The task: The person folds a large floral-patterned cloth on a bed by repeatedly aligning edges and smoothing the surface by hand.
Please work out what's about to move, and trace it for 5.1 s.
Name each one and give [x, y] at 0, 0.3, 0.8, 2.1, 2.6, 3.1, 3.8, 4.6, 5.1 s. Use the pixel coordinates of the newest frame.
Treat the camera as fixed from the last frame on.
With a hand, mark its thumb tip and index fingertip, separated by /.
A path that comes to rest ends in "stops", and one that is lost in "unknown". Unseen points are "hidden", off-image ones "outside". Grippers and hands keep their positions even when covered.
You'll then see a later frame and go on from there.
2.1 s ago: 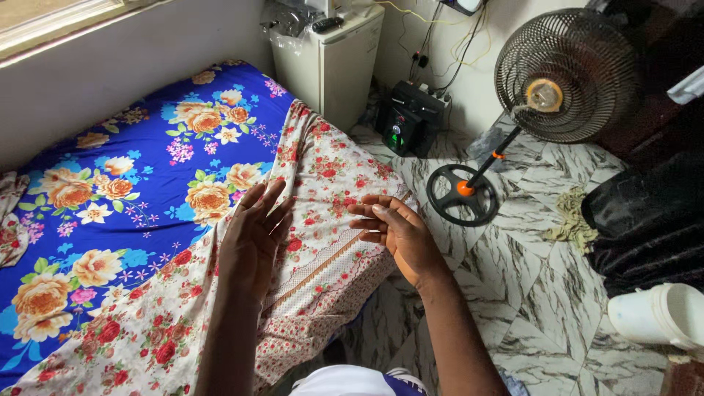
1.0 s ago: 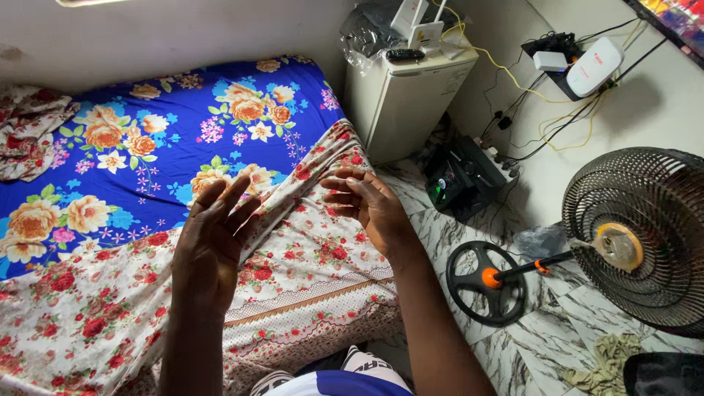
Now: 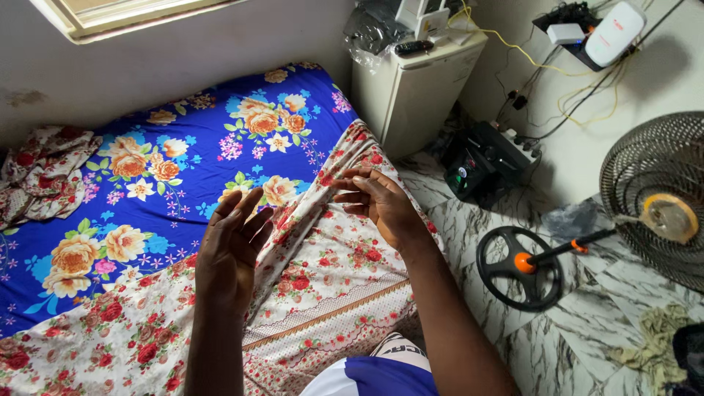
white cloth with red floral pattern: [181, 324] [181, 324] [181, 324] [280, 269] [279, 269] [279, 270] [288, 274] [309, 316] [311, 339]
left hand: [232, 213]/[239, 193] [264, 171]/[269, 159] [315, 166]/[316, 164] [323, 225]/[327, 228] [321, 257]/[325, 254] [320, 269]/[319, 266] [308, 292]/[317, 285] [316, 388]/[310, 386] outside
right hand: [360, 176]/[345, 174] [379, 128]/[365, 128] [379, 141]/[373, 145] [400, 179]/[395, 177] [412, 147]/[404, 152] [449, 181]/[438, 177] [510, 195]/[500, 196] [544, 243]/[537, 242] [541, 264]/[533, 264]

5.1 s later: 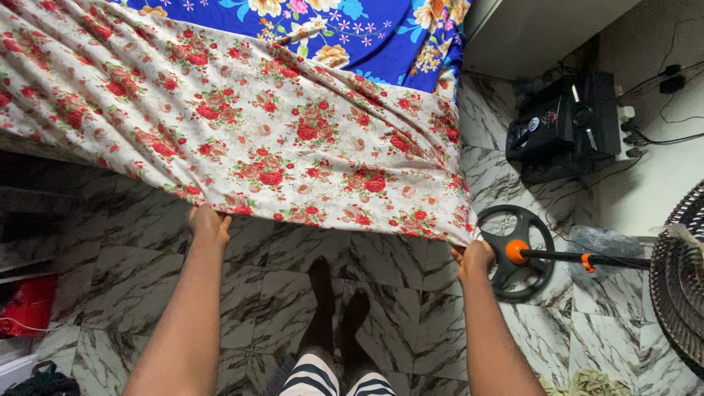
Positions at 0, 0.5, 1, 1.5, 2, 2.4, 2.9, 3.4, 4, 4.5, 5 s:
white cloth with red floral pattern: [209, 121] [192, 108] [192, 108] [192, 108] [289, 94] [298, 92] [311, 100] [325, 60] [293, 80] [263, 80] [26, 70]
left hand: [209, 204]/[206, 199] [224, 187]/[224, 177] [262, 141]/[269, 134] [340, 91]/[343, 88] [367, 96]/[370, 84] [358, 82]/[358, 79] [363, 51]/[362, 47] outside [367, 125]/[367, 118] [338, 165]/[339, 162] [307, 124]/[313, 120]
right hand: [477, 241]/[471, 237] [443, 227]/[441, 220] [446, 207]/[444, 200] [460, 147]/[462, 142] [458, 128]/[462, 128] [475, 121]/[477, 122] [474, 134]/[467, 135] [510, 21]/[511, 17] [447, 161]/[454, 165] [464, 185]/[462, 193] [436, 159]/[439, 156]

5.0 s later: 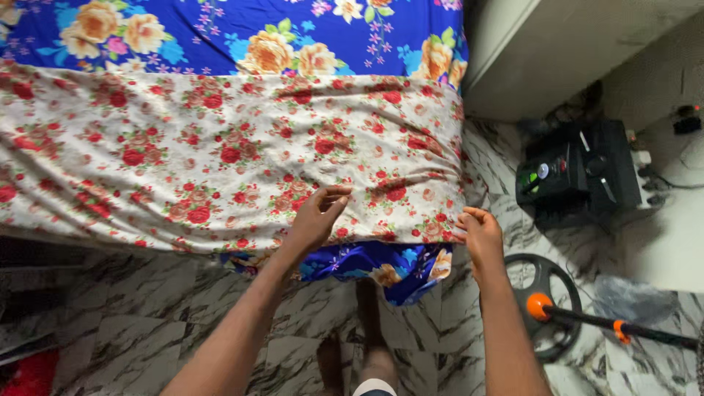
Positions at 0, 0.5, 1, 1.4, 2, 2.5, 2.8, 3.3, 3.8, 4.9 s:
left hand: [345, 202]/[348, 194] [140, 250]/[154, 222] outside outside outside outside outside outside outside outside
right hand: [465, 216]/[466, 211] [386, 167]/[370, 161] [337, 137]/[318, 126] [320, 167]/[308, 150] [277, 198]/[271, 174] [198, 183]/[191, 158] [82, 170]/[78, 154] outside outside outside

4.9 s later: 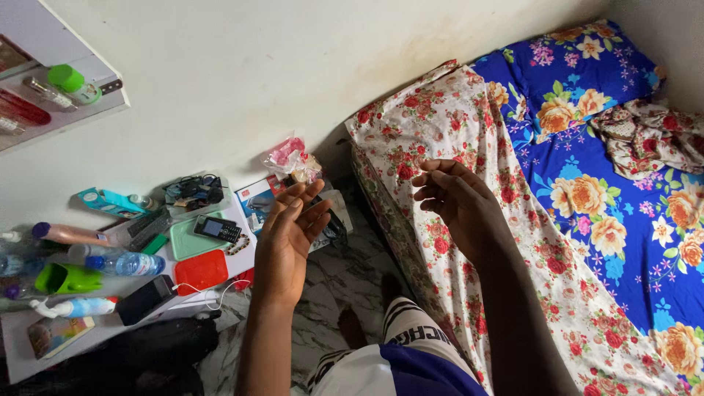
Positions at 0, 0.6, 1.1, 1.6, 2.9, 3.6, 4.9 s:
white cloth with red floral pattern: [517, 264] [517, 264] [517, 264] [517, 264] [458, 196] [450, 174] [465, 180]
left hand: [294, 202]/[303, 185] [318, 133]/[324, 129] [336, 93]/[338, 92] [332, 95]/[332, 93] [364, 107]/[363, 107] [375, 130]/[376, 131] [389, 149]/[388, 143]
right hand: [441, 173]/[425, 168] [410, 106]/[396, 104] [400, 81]/[388, 80] [397, 76]/[385, 76] [431, 84]/[446, 71] [420, 93]/[419, 92] [448, 113]/[443, 102]

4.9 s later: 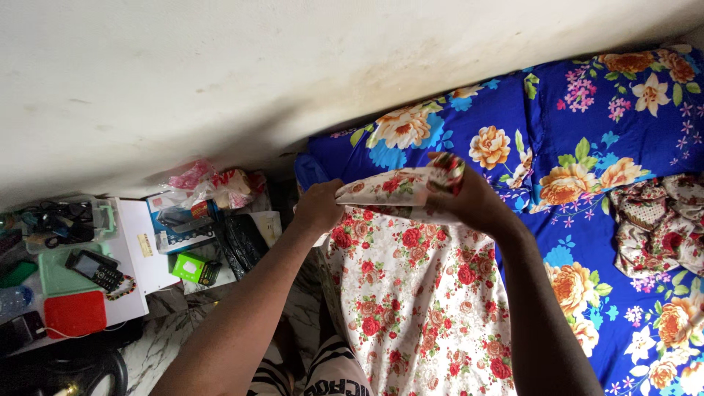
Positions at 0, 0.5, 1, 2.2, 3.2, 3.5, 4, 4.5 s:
white cloth with red floral pattern: [418, 297] [411, 328] outside outside outside outside outside outside
left hand: [342, 202]/[344, 191] [334, 217]/[336, 210] [327, 305]/[328, 281] outside/[335, 377] outside outside outside outside
right hand: [425, 199]/[428, 170] [456, 223]/[472, 222] [443, 320]/[461, 315] outside outside outside outside outside

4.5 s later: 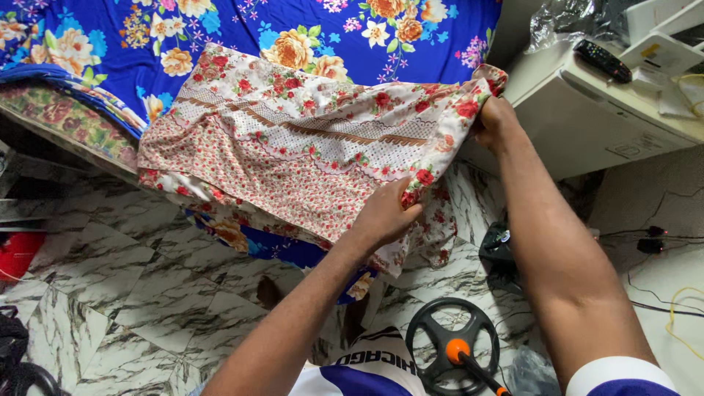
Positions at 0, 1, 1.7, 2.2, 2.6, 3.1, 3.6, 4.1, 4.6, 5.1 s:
white cloth with red floral pattern: [308, 148] [380, 182] [347, 173] stops
left hand: [420, 207]/[406, 176] [554, 275]/[545, 260] [475, 204]/[476, 185] [436, 185]/[436, 169] [367, 180]/[369, 162] [57, 199]/[81, 163] outside outside outside outside
right hand: [469, 84]/[463, 92] [584, 154]/[582, 153] [546, 174]/[553, 168] [513, 184]/[515, 179] [468, 177]/[464, 169] [250, 185]/[257, 162] outside outside outside [28, 83]/[55, 74]

